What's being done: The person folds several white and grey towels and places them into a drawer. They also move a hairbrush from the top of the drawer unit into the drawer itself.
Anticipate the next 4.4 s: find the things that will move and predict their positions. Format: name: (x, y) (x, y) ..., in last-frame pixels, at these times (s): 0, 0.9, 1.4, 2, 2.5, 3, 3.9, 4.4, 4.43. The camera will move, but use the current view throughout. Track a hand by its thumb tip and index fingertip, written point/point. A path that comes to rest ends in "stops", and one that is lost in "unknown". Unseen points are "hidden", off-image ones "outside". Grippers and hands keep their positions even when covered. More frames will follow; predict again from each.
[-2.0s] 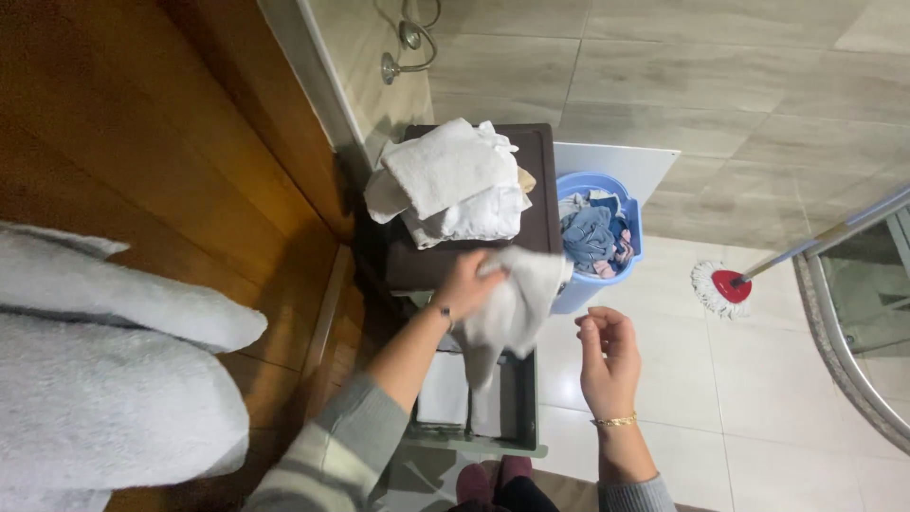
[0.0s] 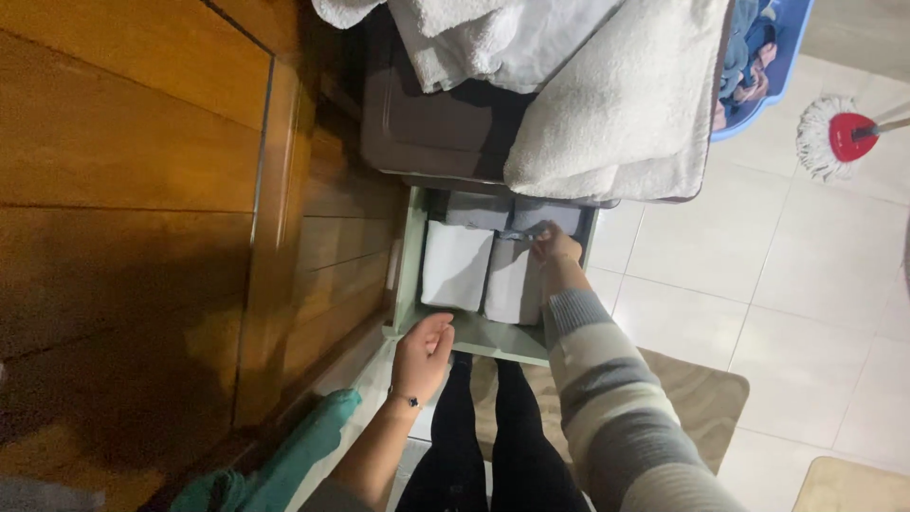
pale blue-grey towel: (546, 218) (505, 324) (511, 342) outside outside outside stops
blue striped towel: hidden (534, 235) (534, 235) (534, 235) (534, 235) (534, 235) (561, 231) (522, 338) (523, 342)
left hand: (452, 329)/(450, 318) (474, 339)/(458, 338) (464, 367)/(450, 377) unknown
right hand: (544, 220)/(541, 227) (521, 344)/(539, 334) (568, 438)/(589, 395) (610, 472)/(614, 429) (578, 375)/(582, 360) (565, 273)/(569, 266) (562, 251)/(568, 259) (533, 388)/(546, 388) (537, 398)/(549, 395)

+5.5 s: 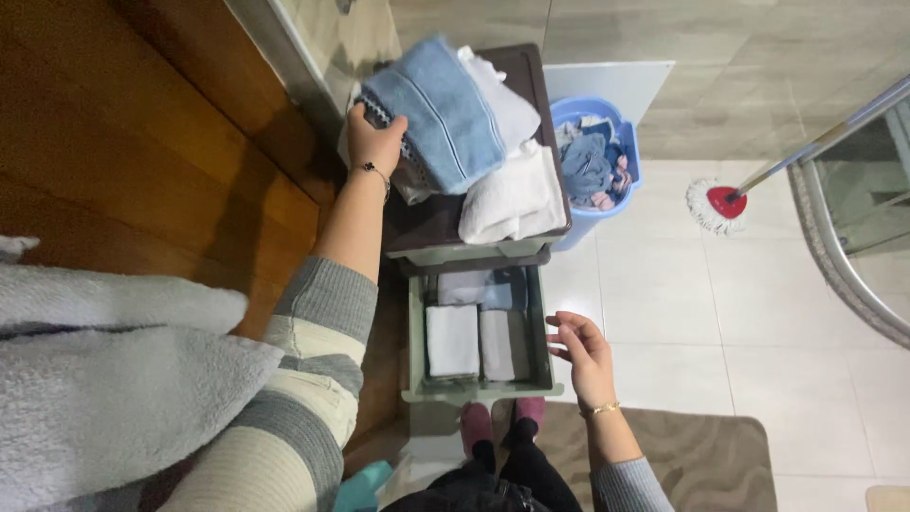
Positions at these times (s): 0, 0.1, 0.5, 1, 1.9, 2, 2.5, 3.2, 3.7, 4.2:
blue striped towel: (434, 114) (434, 121) (415, 122) stops
grey hand towel: (461, 287) (461, 287) (461, 287) (461, 287) (481, 266) (490, 271) (472, 308) (481, 312) (511, 146) (410, 69)
left hand: (401, 114)/(359, 103) (399, 126)/(362, 114) (405, 238)/(402, 233) (440, 334)/(440, 329) (428, 340)/(428, 335) (428, 338)/(429, 332) (475, 341)/(451, 311) (457, 274)/(477, 288) (471, 130)/(478, 115) (395, 113)/(372, 106)
right hand: (562, 328)/(558, 316) (559, 330)/(557, 319) (529, 316)/(531, 312) (487, 286)/(488, 292) (477, 259)/(480, 268) (483, 268)/(485, 274) (473, 302)/(471, 304) (469, 306)/(463, 295) (529, 276)/(524, 281) (563, 255)/(556, 260)

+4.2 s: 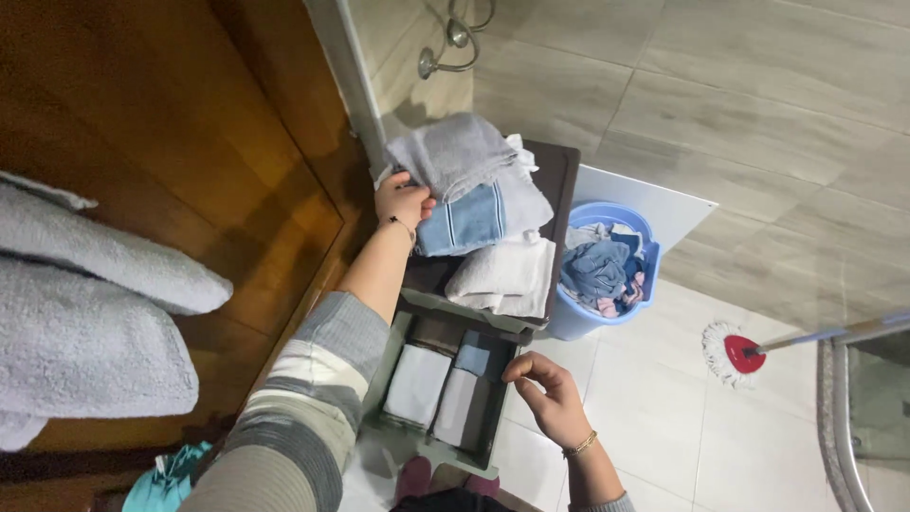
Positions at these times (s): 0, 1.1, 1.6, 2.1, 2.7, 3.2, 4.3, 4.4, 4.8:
grey hand towel: (452, 154) hidden hidden hidden (410, 134) hidden hidden hidden hidden
smooth white towel: (417, 384) (417, 384) (423, 315) (406, 328) (450, 316) (464, 134) (504, 156) (504, 156) hidden
light grey folded towel: (462, 408) (462, 408) (462, 408) (462, 408) (462, 408) (462, 408) (462, 408) (462, 408) (411, 305)
left hand: (425, 188)/(410, 174) (379, 354)/(379, 351) (379, 369)/(378, 364) (388, 365)/(366, 336) (399, 331)/(412, 294) (429, 148)/(420, 140) (381, 352)/(380, 349) (382, 350)/(382, 347) (383, 339)/(386, 338)
right hand: (517, 377)/(508, 380) (449, 345)/(452, 342) (427, 339)/(439, 343) (403, 348)/(406, 355) (448, 369)/(440, 370) (535, 344)/(533, 347) (452, 317)/(453, 312) (449, 321)/(452, 313) (453, 318)/(460, 297)

